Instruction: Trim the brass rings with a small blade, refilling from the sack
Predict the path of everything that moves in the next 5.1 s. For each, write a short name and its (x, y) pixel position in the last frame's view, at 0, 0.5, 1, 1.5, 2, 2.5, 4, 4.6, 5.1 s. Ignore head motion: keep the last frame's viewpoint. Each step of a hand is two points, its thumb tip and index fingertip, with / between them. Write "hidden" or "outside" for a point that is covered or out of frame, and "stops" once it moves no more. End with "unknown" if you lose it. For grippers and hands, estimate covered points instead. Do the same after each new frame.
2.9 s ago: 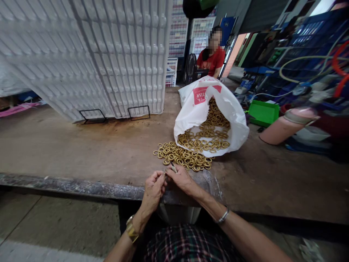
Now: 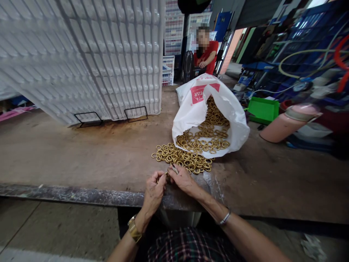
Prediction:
small blade with white handle: (174, 169) (173, 169) (174, 169) (169, 178) (169, 176) (173, 170) (175, 176) (175, 173) (176, 171)
bunch of brass rings: (166, 178) (165, 181) (164, 181) (163, 184) (163, 184) (160, 188) (166, 186) (161, 192) (162, 191)
left hand: (167, 174)/(167, 179) (167, 174)/(167, 180) (165, 175)/(166, 180) (165, 176)/(165, 180) (165, 177)/(165, 184) (164, 177)/(163, 180) (169, 178)/(168, 183) (166, 179)/(166, 181) (167, 181)/(166, 183)
right hand: (168, 169)/(171, 177) (168, 170)/(170, 177) (170, 169)/(169, 176) (173, 180)/(169, 178) (174, 178)/(170, 177) (166, 173)/(168, 182) stops

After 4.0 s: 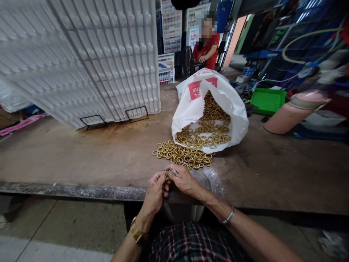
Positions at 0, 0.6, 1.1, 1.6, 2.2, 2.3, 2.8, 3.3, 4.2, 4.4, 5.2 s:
small blade with white handle: (174, 172) (174, 168) (174, 167) (174, 170) (166, 160) (165, 159) (174, 163) (176, 166) (175, 166) (172, 175) (171, 171)
bunch of brass rings: (165, 181) (161, 186) (162, 186) (164, 189) (160, 190) (159, 190) (157, 185) (161, 183) (164, 185) (163, 184) (167, 183)
left hand: (167, 173)/(167, 178) (166, 175)/(165, 177) (167, 176)/(166, 178) (169, 181)/(168, 183) (164, 182)/(164, 181) (163, 182)/(163, 179) (160, 174)/(159, 175) (164, 170)/(164, 172) (167, 173)/(166, 178) (165, 173)/(165, 177) (168, 182)/(168, 191)
right hand: (168, 172)/(165, 172) (166, 171)/(166, 175) (166, 171)/(168, 175) (167, 172)/(171, 178) (171, 159)/(170, 159) (171, 157)/(169, 158) (172, 163)/(170, 163) (169, 168)/(170, 173) (170, 167)/(170, 173) (173, 174)/(170, 177) (176, 176)/(173, 173)

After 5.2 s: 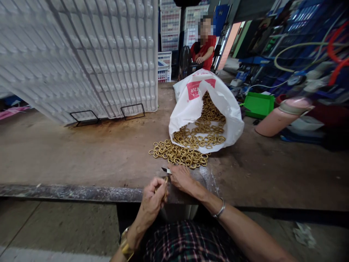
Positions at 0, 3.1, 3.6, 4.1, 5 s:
small blade with white handle: (167, 171) (181, 168) (181, 168) (181, 167) (184, 170)
right hand: (173, 176)/(170, 173) (178, 168)/(174, 163) unknown

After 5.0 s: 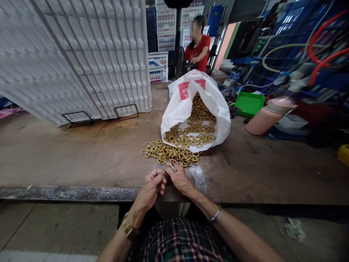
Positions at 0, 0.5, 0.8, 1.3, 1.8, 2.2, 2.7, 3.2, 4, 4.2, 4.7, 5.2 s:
small blade with white handle: (173, 168) (170, 171) (170, 171) (166, 178) (164, 177) (164, 167) (162, 158) (164, 169) (164, 168) (164, 168) (163, 170) (163, 166)
bunch of brass rings: (164, 172) (163, 173) (162, 173) (161, 174) (158, 175) (160, 182) (150, 182) (155, 172) (156, 174) (156, 175) (154, 174) (153, 176)
left hand: (164, 173)/(164, 176) (164, 172)/(163, 177) (164, 173)/(163, 178) (162, 173)/(162, 177) (160, 175)/(159, 180) (158, 183)/(159, 187) (149, 178)/(151, 180) (154, 169)/(154, 170) (155, 173)/(157, 178) (155, 174)/(156, 179) (155, 173)/(155, 179) (153, 173)/(152, 179)
right hand: (166, 167)/(168, 173) (164, 170)/(163, 175) (164, 170)/(164, 177) (168, 179)/(164, 177) (168, 179)/(164, 177) (170, 171)/(166, 167) (167, 159)/(164, 156) (164, 171)/(159, 168) (157, 169)/(159, 174) (158, 168)/(158, 174) stops

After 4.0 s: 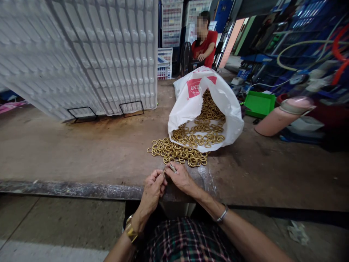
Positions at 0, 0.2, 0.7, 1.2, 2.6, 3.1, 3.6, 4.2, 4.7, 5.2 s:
bunch of brass rings: (164, 173) (164, 174) (163, 173) (162, 175) (154, 189) (154, 186) (159, 178) stops
left hand: (165, 172)/(166, 177) (164, 173)/(165, 178) (164, 173)/(164, 178) (162, 172)/(161, 178) (155, 173)/(158, 179) (156, 174)/(156, 176) (160, 171)/(160, 172) (159, 170)/(159, 174) (164, 178)/(164, 173) (160, 172)/(160, 175)
right hand: (166, 168)/(168, 173) (166, 167)/(167, 173) (164, 169)/(165, 173) (165, 168)/(165, 174) (175, 170)/(170, 165) (176, 166)/(172, 163) (164, 168)/(165, 173) (162, 168)/(165, 176) (162, 168)/(166, 173) (160, 168)/(161, 172)

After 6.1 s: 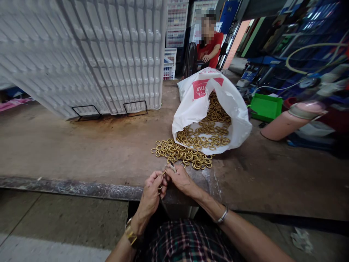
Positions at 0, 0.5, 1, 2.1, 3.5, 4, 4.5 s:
small blade with white handle: (172, 167) (168, 177) (166, 177) (157, 139) hidden hidden (156, 170)
bunch of brass rings: (161, 184) (160, 184) (160, 184) (150, 187) hidden hidden hidden
left hand: (164, 174)/(165, 178) (162, 174)/(162, 177) (162, 174)/(162, 178) (152, 174)/(154, 173) unknown
right hand: (166, 168)/(168, 177) (169, 179)/(165, 179) (171, 180)/(166, 177) (160, 142)/(161, 141) unknown

